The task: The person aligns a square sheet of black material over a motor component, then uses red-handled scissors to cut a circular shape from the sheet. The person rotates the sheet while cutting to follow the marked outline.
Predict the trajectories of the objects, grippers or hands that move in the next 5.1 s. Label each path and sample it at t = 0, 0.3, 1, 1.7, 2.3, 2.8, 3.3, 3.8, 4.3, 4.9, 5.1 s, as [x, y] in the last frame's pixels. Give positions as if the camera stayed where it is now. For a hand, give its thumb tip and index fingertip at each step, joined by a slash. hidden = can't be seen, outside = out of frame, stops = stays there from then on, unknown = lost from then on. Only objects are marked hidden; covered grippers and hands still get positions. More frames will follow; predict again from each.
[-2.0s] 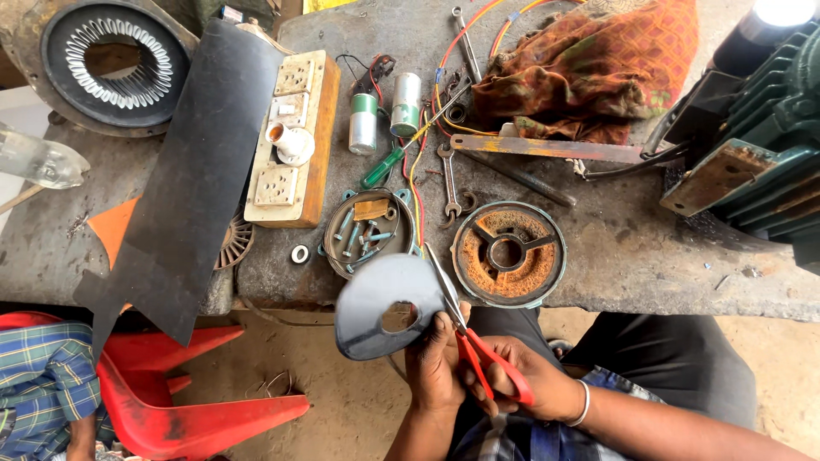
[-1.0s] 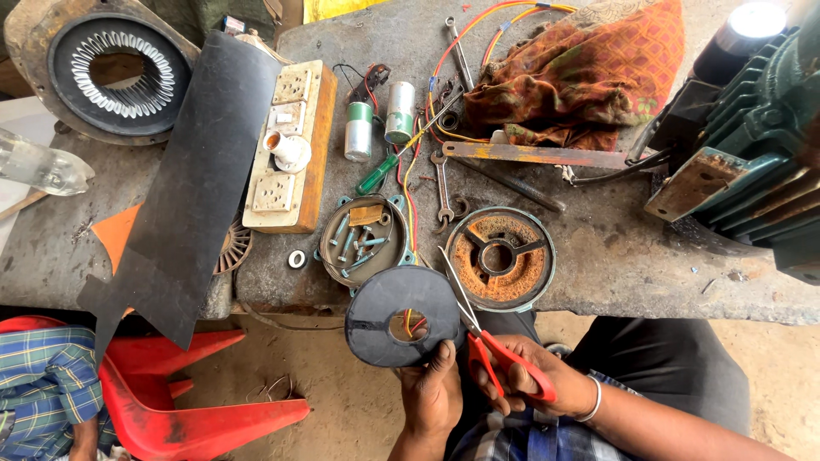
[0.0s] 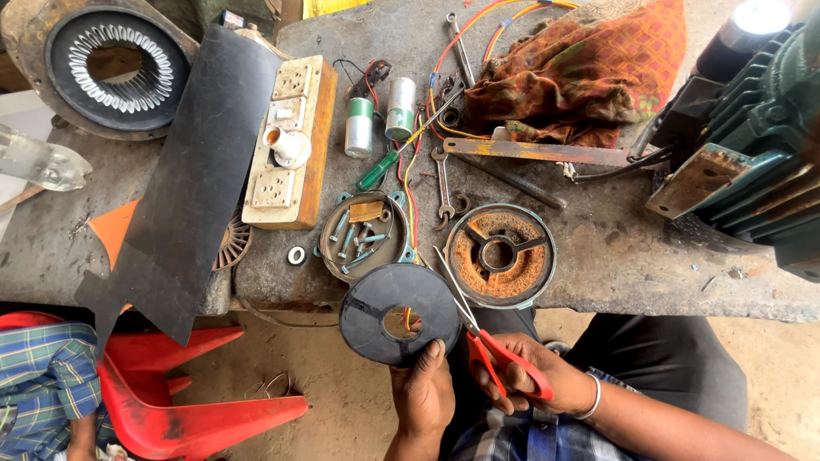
black ring-shaped sheet cutout: [400, 315] [392, 315] [379, 316] [368, 316] [391, 324] [384, 324] [376, 324] [375, 322] [404, 326] [394, 323] [389, 323]
red-handled scissors: [477, 334] [472, 339] [464, 348] [462, 354] [468, 345] [464, 352] [462, 359] [463, 358] [476, 339] [473, 346] [471, 348]
left hand: [436, 345]/[422, 324] [421, 346]/[409, 328] [402, 352]/[395, 327] [388, 352]/[381, 321] [413, 353]/[405, 336] [399, 354]/[395, 340] [382, 354]/[385, 342] [378, 354]/[382, 330] [420, 361]/[413, 342] [402, 358]/[398, 339] [397, 359]/[395, 343]
right hand: [525, 375]/[484, 381] [519, 377]/[485, 387] [503, 386]/[484, 396] [492, 395]/[487, 403] [514, 383]/[485, 392] [509, 392]/[485, 402] [500, 398]/[489, 408] [499, 399]/[487, 407] [523, 381]/[487, 386] [521, 386]/[489, 394] [517, 387]/[491, 398]

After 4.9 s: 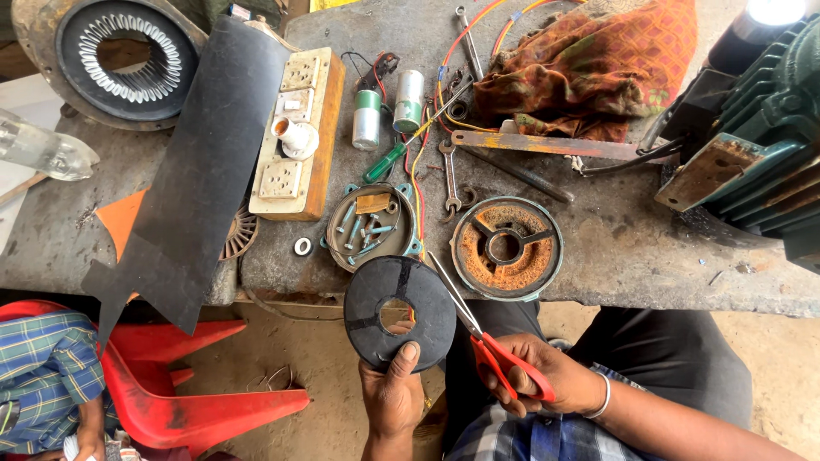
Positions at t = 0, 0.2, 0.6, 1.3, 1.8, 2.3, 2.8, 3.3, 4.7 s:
black ring-shaped sheet cutout: [400, 314] [395, 314] [388, 313] [421, 310] [412, 307] [401, 302] [405, 284] [407, 276] [443, 283]
red-handled scissors: [479, 337] [477, 339] [474, 342] [494, 324] [491, 329] [488, 336] [496, 358] stops
left hand: [408, 349]/[404, 330] [403, 349]/[401, 333] [390, 350]/[391, 332] [443, 345]/[440, 327] [428, 347]/[431, 336] [407, 344]/[411, 336] [378, 321]/[380, 303] [382, 307]/[387, 290] [424, 308]/[392, 259]
right hand: [527, 375]/[494, 385] [522, 377]/[495, 388] [517, 380]/[497, 392] [543, 365]/[500, 368] [537, 373]/[502, 378] [531, 378]/[504, 386] [529, 403]/[510, 396] [533, 398]/[511, 398] [539, 396]/[519, 398]

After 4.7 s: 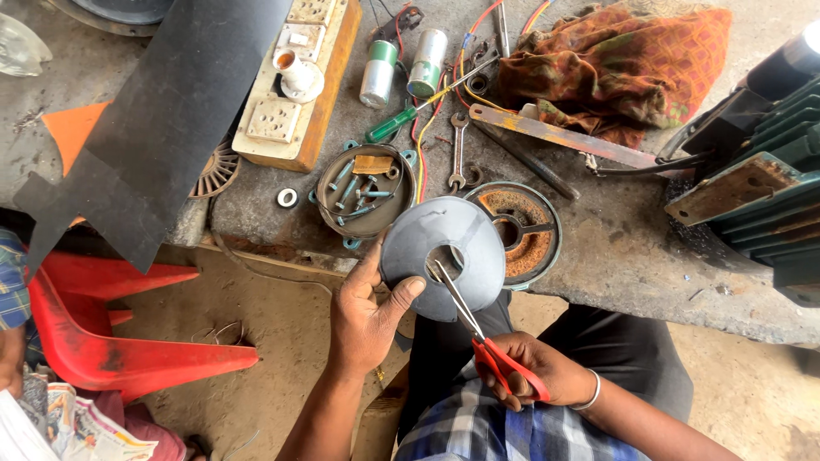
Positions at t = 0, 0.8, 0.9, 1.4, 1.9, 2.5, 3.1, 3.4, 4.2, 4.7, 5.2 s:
black ring-shaped sheet cutout: [443, 259] [464, 267] [464, 268] [471, 285] [469, 282] [467, 284] [420, 242] [446, 252] [420, 239] [477, 263] [476, 267]
red-handled scissors: [480, 338] [487, 333] [487, 334] [486, 345] [483, 343] [481, 340] [510, 335] [490, 334] [539, 348] [504, 323] [500, 327]
left hand: [420, 281]/[393, 225] [442, 291]/[414, 231] [443, 292]/[416, 232] [444, 300]/[413, 222] [445, 294]/[395, 210] [446, 296]/[398, 219] [381, 257]/[368, 212] [416, 270]/[395, 220] [393, 264]/[371, 218] [451, 282]/[423, 225] [447, 283]/[415, 212]
right hand: [519, 384]/[493, 383] [542, 379]/[491, 380] [541, 380]/[493, 380] [531, 391]/[484, 377] [524, 386]/[484, 374] [526, 387]/[486, 377] [526, 373]/[520, 364] [509, 378]/[503, 365] [601, 389]/[553, 382] [546, 369]/[510, 365] [556, 360]/[508, 374]

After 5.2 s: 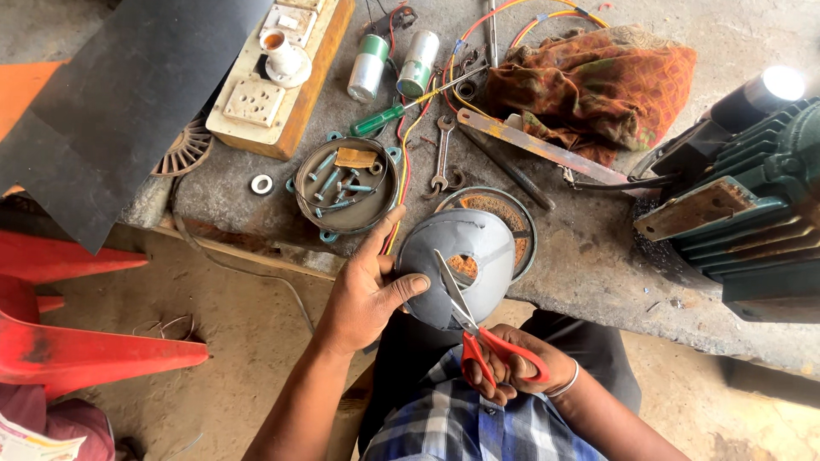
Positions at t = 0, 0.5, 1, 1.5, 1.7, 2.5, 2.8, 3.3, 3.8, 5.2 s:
black ring-shaped sheet cutout: [456, 268] [455, 277] [447, 276] [398, 222] [424, 232] [467, 269] [467, 269] [472, 273] stops
red-handled scissors: [474, 329] [465, 330] [464, 333] [487, 346] [476, 331] [475, 327] [475, 327] [478, 330] [488, 336] [483, 328]
left hand: [428, 281]/[398, 208] [436, 289]/[390, 208] [433, 292]/[388, 219] [369, 251]/[353, 213] [394, 258]/[381, 221] [441, 291]/[419, 254] [441, 291]/[422, 256] [438, 279]/[433, 263] [445, 288]/[433, 258] [455, 287]/[449, 269]
right hand: [528, 363]/[478, 376] [502, 372]/[469, 376] [506, 379]/[469, 377] [518, 390]/[480, 368] [500, 380]/[481, 361] [500, 367]/[461, 344] [506, 368]/[464, 346] [504, 369]/[464, 346] [527, 375]/[471, 358] [495, 371]/[469, 343]

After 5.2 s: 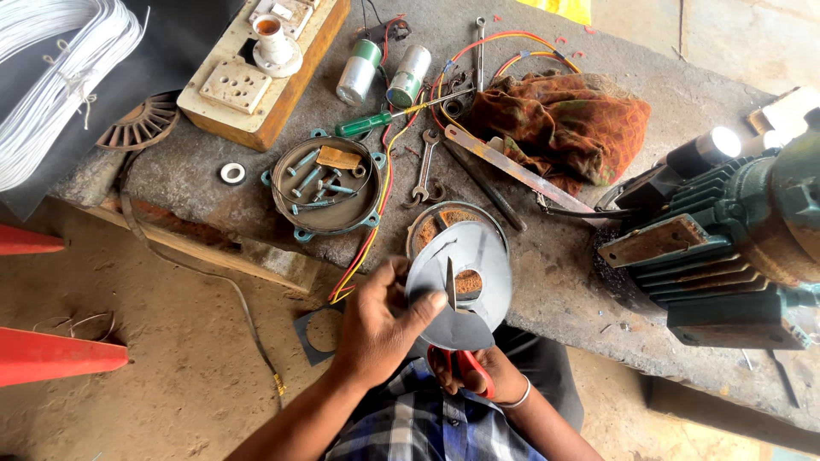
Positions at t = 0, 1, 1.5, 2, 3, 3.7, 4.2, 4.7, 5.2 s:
black ring-shaped sheet cutout: [460, 284] [486, 282] [488, 283] [494, 288] [503, 287] [505, 294] [507, 291] [514, 299] [512, 291]
red-handled scissors: [454, 341] [469, 338] [471, 339] [478, 343] [481, 342] [479, 345] [480, 343] [485, 347] [481, 340]
left hand: [437, 296]/[431, 278] [457, 295]/[452, 295] [463, 279]/[454, 273] [471, 286]/[461, 285] [469, 283]/[465, 277] [469, 295]/[465, 294] [472, 286]/[465, 279] [480, 291]/[472, 288] [478, 292]/[473, 292]
right hand: [465, 383]/[437, 355] [489, 376]/[449, 355] [494, 378]/[450, 352] [475, 364]/[455, 355] [517, 386]/[449, 346] [465, 371]/[455, 353] [502, 381]/[454, 353] [495, 368]/[461, 362] [475, 359]/[455, 344]

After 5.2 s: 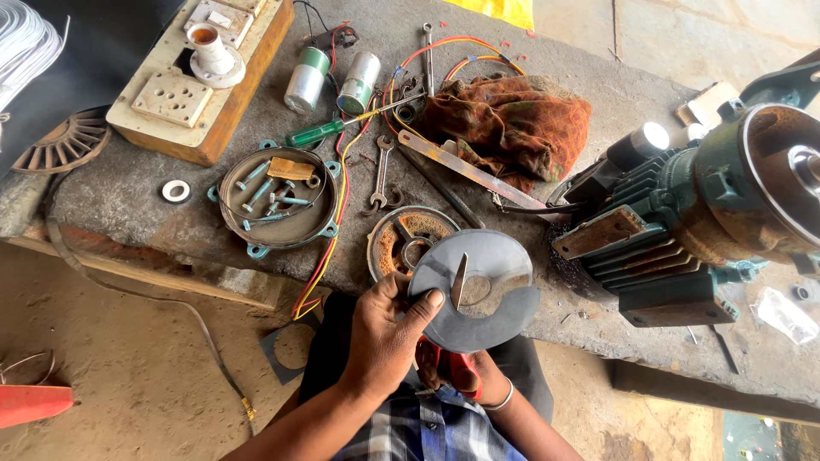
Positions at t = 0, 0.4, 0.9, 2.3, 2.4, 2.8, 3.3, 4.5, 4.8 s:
black ring-shaped sheet cutout: [473, 291] [479, 293] [480, 297] [458, 320] [456, 321] [455, 335] [457, 340] [450, 345] [450, 345]
left hand: [439, 295]/[436, 295] [446, 297]/[443, 299] [447, 302]/[443, 307] [438, 296]/[420, 294] [434, 298]/[419, 295] [438, 302]/[428, 303] [446, 309]/[431, 315] [440, 316]/[434, 316] [441, 318]/[435, 318]
right hand: [443, 361]/[423, 349] [482, 373]/[426, 351] [458, 372]/[434, 354] [458, 384]/[441, 362] [463, 387]/[441, 361] [465, 385]/[438, 350] [466, 382]/[437, 353] [450, 372]/[463, 374] [449, 376]/[460, 374]

